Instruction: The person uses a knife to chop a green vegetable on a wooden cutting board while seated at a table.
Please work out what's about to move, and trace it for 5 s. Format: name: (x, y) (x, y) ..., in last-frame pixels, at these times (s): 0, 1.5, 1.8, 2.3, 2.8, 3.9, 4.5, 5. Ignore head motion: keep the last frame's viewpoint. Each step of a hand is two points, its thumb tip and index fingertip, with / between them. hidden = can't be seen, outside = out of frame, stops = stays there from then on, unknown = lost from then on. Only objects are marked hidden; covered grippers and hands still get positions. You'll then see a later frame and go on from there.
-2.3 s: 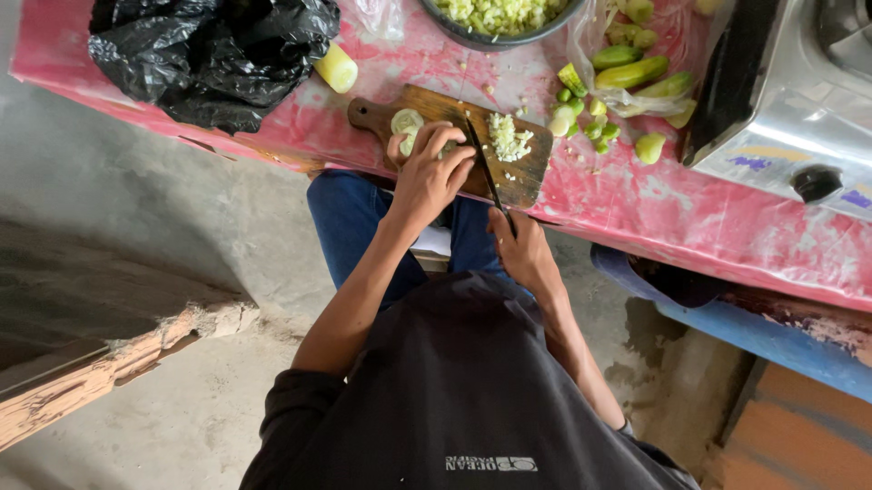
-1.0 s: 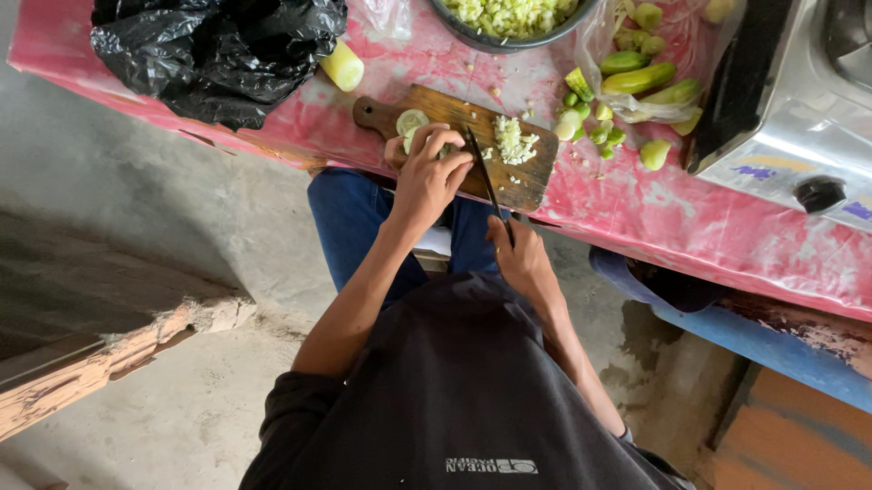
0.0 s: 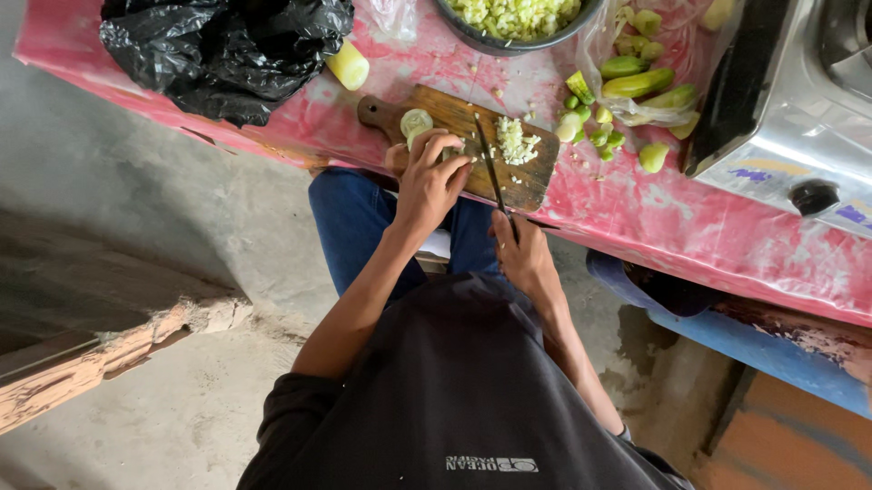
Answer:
black kitchen knife: (493, 181) (490, 189) (495, 186) (482, 196) (486, 198) (498, 187) (489, 198) (486, 197)
left hand: (467, 168)/(466, 161) (461, 168)/(454, 155) (457, 173)/(457, 162) (457, 169)/(452, 162) (450, 171)/(453, 153) (456, 164)/(450, 148) (450, 168)/(445, 156) (461, 168)/(459, 160)
right hand: (499, 215)/(495, 238) (496, 221)/(495, 246) (499, 215)/(497, 241) (488, 223)/(489, 251) (495, 228)/(494, 258) (504, 218)/(499, 245) (496, 229)/(495, 258) (495, 231)/(496, 258)

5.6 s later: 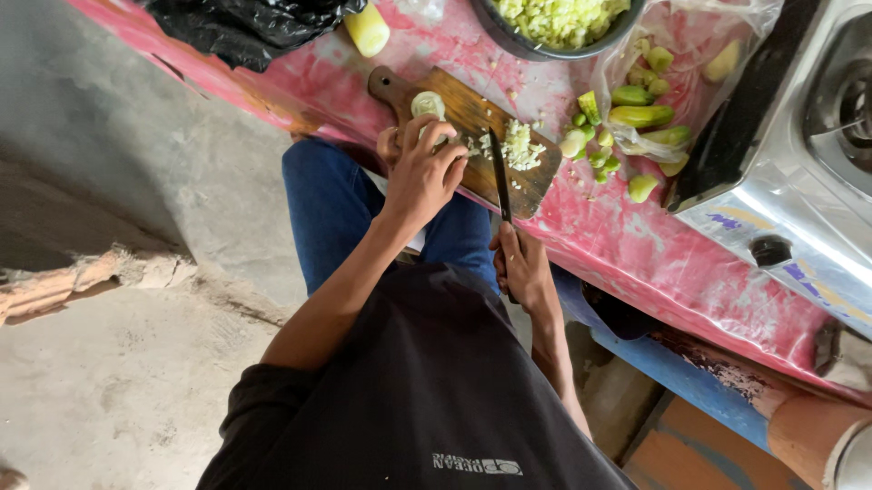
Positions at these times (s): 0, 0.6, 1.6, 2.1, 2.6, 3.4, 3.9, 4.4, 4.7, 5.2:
black kitchen knife: (501, 189) (489, 192) (496, 188) (485, 189) (487, 191) (499, 190) (484, 193) (483, 185) (485, 184) (488, 180)
right hand: (507, 222)/(494, 250) (490, 217)/(489, 237) (499, 220)/(494, 246) (486, 223)/(488, 245) (489, 225)/(486, 252) (498, 223)/(495, 244) (486, 223)/(487, 246) (479, 215)/(480, 234) (486, 218)/(481, 244) (487, 211)/(483, 238)

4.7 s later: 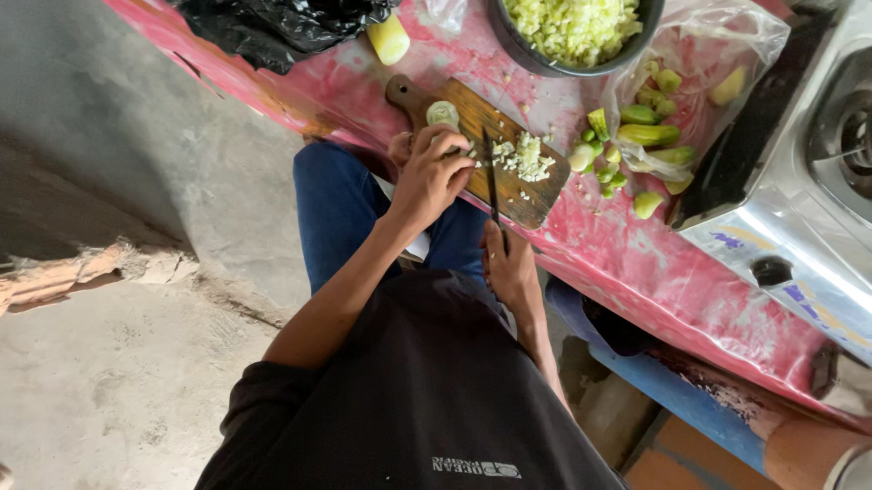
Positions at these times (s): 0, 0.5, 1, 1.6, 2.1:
right hand: (491, 224)/(485, 249) (493, 217)/(487, 243) (488, 225)/(481, 255) (494, 220)/(494, 233) (489, 230)/(487, 250)

